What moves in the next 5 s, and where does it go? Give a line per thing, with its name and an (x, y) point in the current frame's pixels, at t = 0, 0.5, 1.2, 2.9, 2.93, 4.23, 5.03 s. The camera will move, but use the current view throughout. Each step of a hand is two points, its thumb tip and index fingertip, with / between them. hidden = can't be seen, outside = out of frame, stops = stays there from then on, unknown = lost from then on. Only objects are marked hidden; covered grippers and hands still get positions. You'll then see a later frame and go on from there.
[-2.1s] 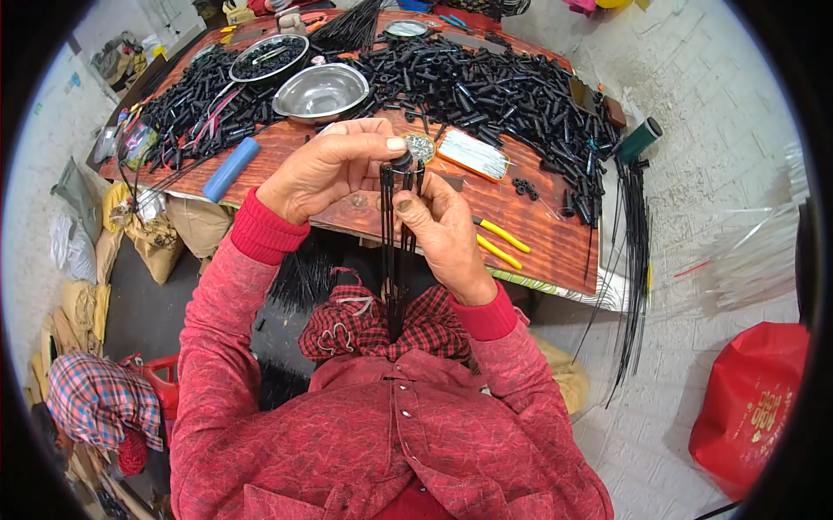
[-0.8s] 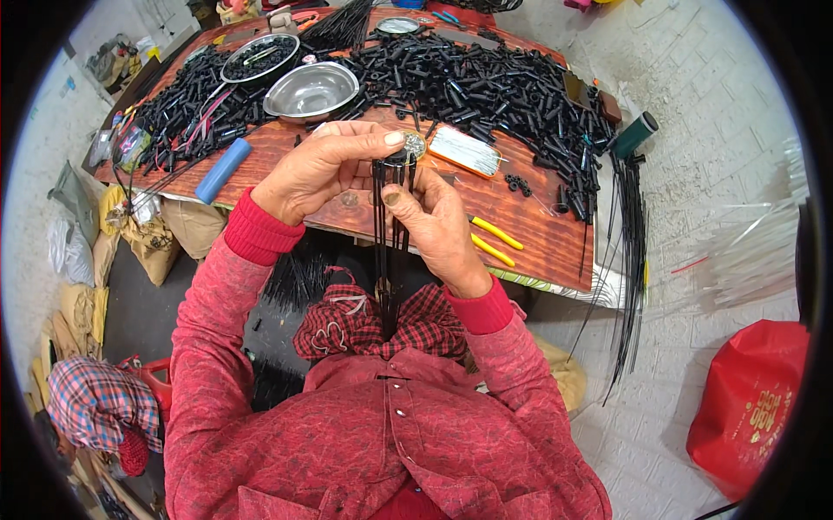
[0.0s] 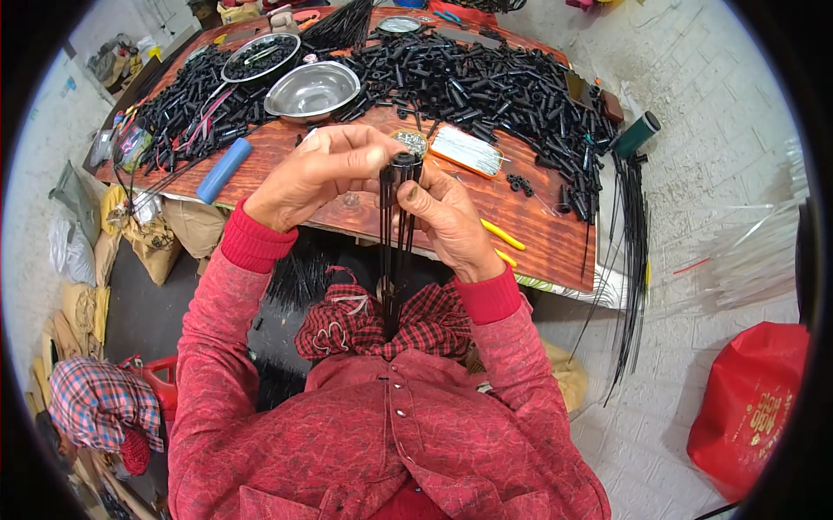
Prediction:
black umbrella rib bundle with hub: (394, 242) (392, 243) (393, 248) (395, 259) (394, 259) (362, 244) (356, 246)
left hand: (384, 152)/(393, 156) (395, 180)/(399, 152) (385, 184)/(395, 156) (400, 198)/(409, 170) (401, 199)/(409, 172) (336, 166)/(339, 138) (339, 175)/(341, 137)
right hand: (403, 190)/(388, 178) (402, 190)/(389, 174) (405, 194)/(390, 193) (427, 199)/(393, 191) (427, 200)/(393, 192) (346, 192)/(354, 194) (324, 196)/(358, 204)

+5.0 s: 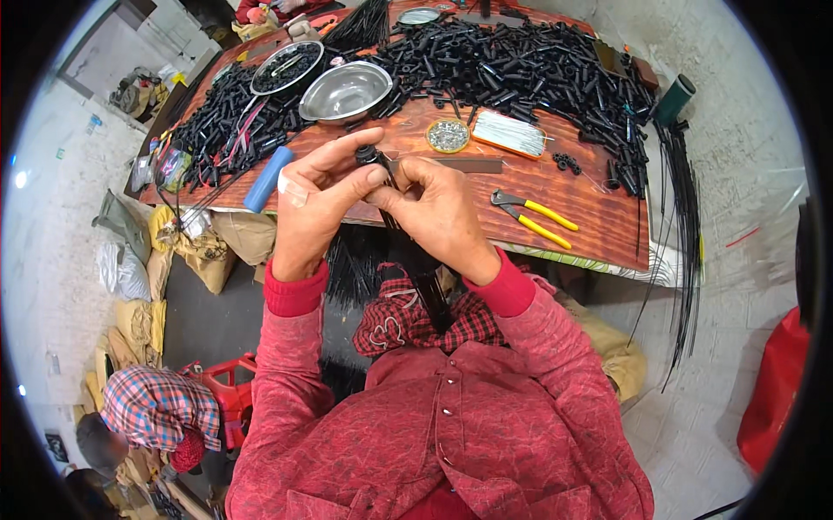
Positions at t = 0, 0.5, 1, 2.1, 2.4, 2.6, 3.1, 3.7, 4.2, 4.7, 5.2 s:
black umbrella rib bundle with hub: (406, 239) (404, 246) (405, 242) (411, 243) (410, 238) (412, 231) (415, 231) (418, 241) (416, 230) (411, 232) (425, 237)
yellow-handled nippers: (532, 217) (532, 217) (532, 217) (532, 217) (532, 217) (532, 217) (532, 217) (532, 217) (529, 212) (535, 220) (506, 172)
left hand: (380, 171)/(378, 133) (373, 178)/(369, 130) (368, 178)/(368, 138) (371, 174)/(374, 133) (374, 168)/(380, 131) (385, 163)/(388, 129) (400, 154)/(397, 126) (399, 168)/(405, 135) (381, 141)/(404, 130) (383, 149)/(406, 151) (417, 152)/(437, 126)
right hand: (370, 192)/(405, 197) (389, 198)/(396, 198) (389, 193)/(402, 202) (383, 196)/(410, 209) (389, 195)/(423, 205) (403, 164)/(420, 152) (419, 159)/(428, 147) (435, 160)/(431, 149) (538, 223)/(546, 208) (545, 214)/(540, 228) (515, 198)/(514, 182)

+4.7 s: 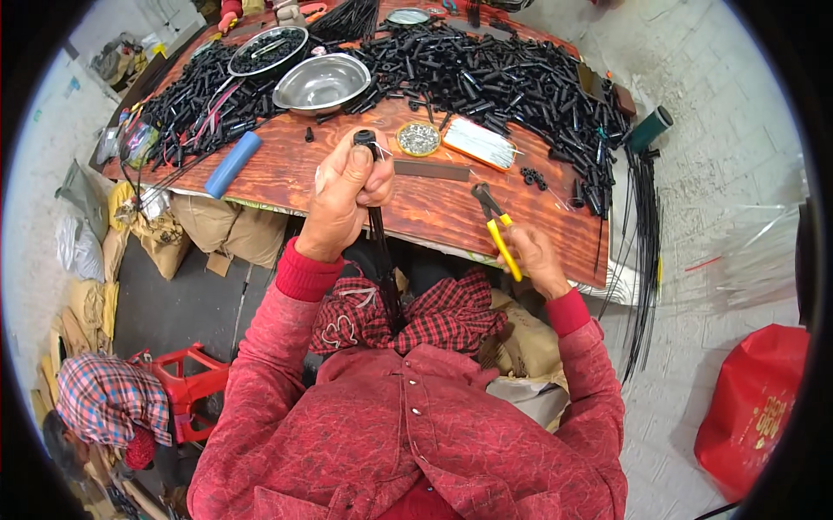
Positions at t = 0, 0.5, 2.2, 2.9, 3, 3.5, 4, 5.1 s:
black umbrella rib bundle with hub: (379, 234) (392, 240) (387, 243) (394, 243) (392, 241) (393, 243) stops
yellow-handled nippers: (498, 231) (482, 184) (473, 205) (485, 205) (479, 190) (480, 211) (489, 199) (474, 214)
left hand: (361, 147)/(382, 151) (395, 153)/(418, 129) (397, 159)/(421, 141) (407, 163)/(433, 144) (402, 158)/(427, 140) (406, 164)/(435, 146) (410, 165)/(439, 148) (396, 170)/(433, 151)
right hand: (509, 227)/(502, 240) (487, 210)/(487, 194) (490, 206)/(487, 235) (514, 205)/(497, 239) (499, 228)/(497, 206) (513, 229)/(485, 264) (504, 252)/(490, 208) (482, 231)/(464, 243)

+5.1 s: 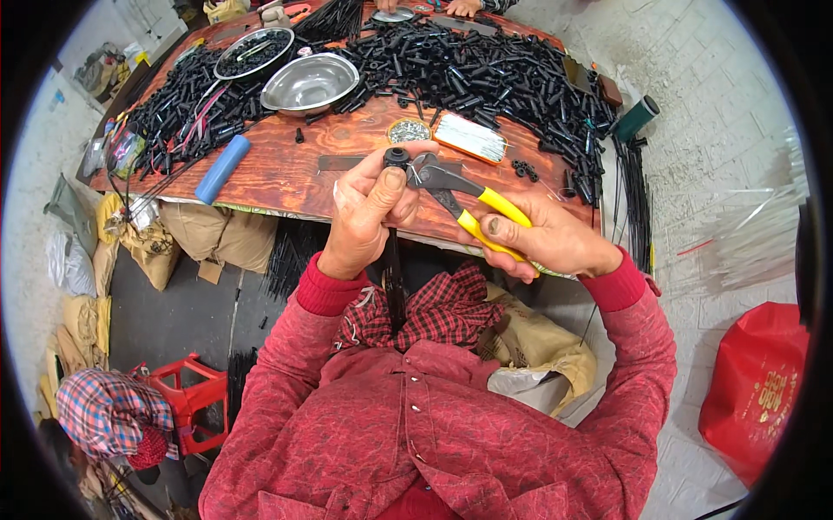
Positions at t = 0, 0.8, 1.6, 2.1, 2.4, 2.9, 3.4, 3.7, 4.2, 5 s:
black umbrella rib bundle with hub: (392, 244) (371, 224) (354, 206) (351, 207) (351, 205) (350, 204) (354, 205) (357, 212) (367, 230) (370, 233)
yellow-handled nippers: (474, 207) (498, 190) (405, 132) (401, 132) (399, 134) (402, 128) (423, 112) (422, 112) (414, 118) (415, 122)
left hand: (397, 165)/(429, 146) (333, 143)/(367, 118) (324, 137)/(354, 116) (322, 137)/(352, 119) (322, 137)/(352, 119) (321, 137)/(351, 119) (324, 136)/(353, 118) (337, 136)/(365, 120) (345, 145)/(375, 121) (350, 147)/(380, 123)
right hand: (483, 223)/(464, 236) (479, 214)/(478, 211) (416, 140)/(422, 135) (410, 140)/(413, 136) (407, 140)/(407, 134) (408, 138)/(407, 128) (410, 126)/(417, 126) (407, 114)/(409, 125) (381, 129)/(378, 146) (383, 130)/(376, 145)

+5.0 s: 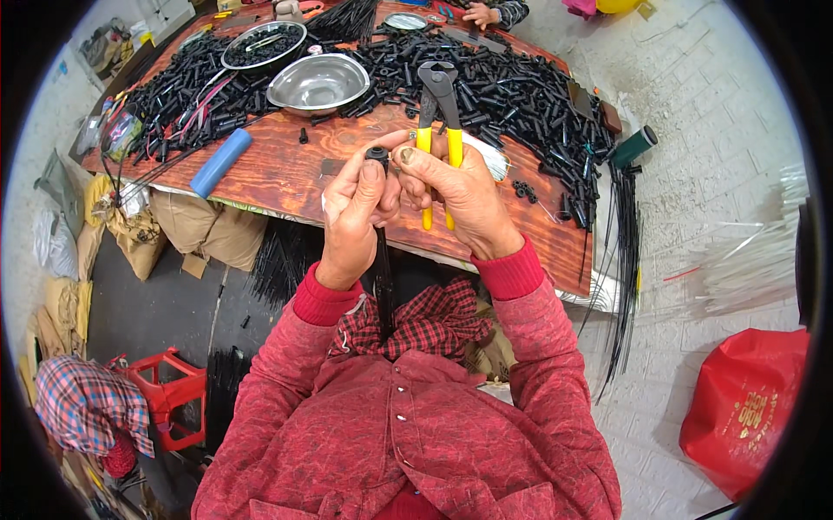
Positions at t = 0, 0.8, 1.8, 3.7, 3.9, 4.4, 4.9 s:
black umbrella rib bundle with hub: (381, 247) (380, 245) (378, 247) (368, 247) (370, 249) (365, 244) (389, 208)
yellow-handled nippers: (439, 140) (437, 139) (462, 191) (451, 161) (453, 163) (445, 169) (488, 231)
left hand: (371, 158)/(399, 135) (366, 157)/(397, 136) (382, 163)/(404, 151) (344, 151)/(384, 135) (351, 159)/(390, 152) (348, 153)/(387, 143) (392, 294)/(399, 280)
right hand: (407, 145)/(396, 159) (401, 151)/(385, 148) (450, 213)/(465, 221) (447, 183)/(458, 183) (456, 184)/(468, 174) (439, 191)/(451, 180) (476, 242)/(487, 228)

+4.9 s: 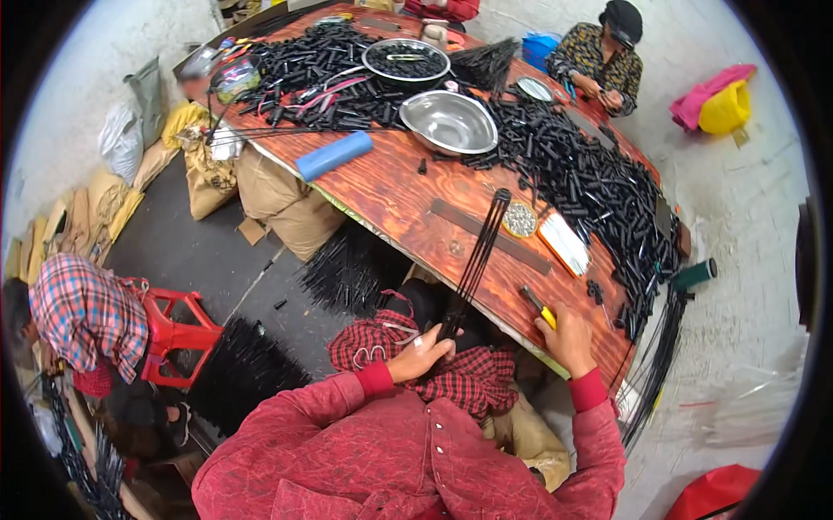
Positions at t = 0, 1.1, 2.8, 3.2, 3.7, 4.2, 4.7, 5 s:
black umbrella rib bundle with hub: (476, 264) (294, 327) hidden hidden hidden hidden hidden hidden
yellow-handled nippers: (545, 313) (546, 307) (515, 290) stops
few loose black umbrella ribs: hidden hidden (630, 369) (630, 367) (649, 384) (645, 397) (648, 361) hidden
black plastic tube piece: hidden hidden hidden hidden (673, 374) (673, 374) (673, 374) (670, 357)
left hand: (450, 341)/(458, 330) (285, 342)/(282, 349) (413, 333)/(415, 332) (414, 335)/(416, 333) (414, 332)/(415, 331) (412, 330)/(414, 329) stops
right hand: (540, 322)/(553, 313) (546, 318)/(558, 299) (603, 381)/(625, 384) (618, 381)/(616, 386) (645, 389)/(645, 393) (653, 403)/(649, 408) (650, 361)/(647, 365) (641, 337)/(643, 341)

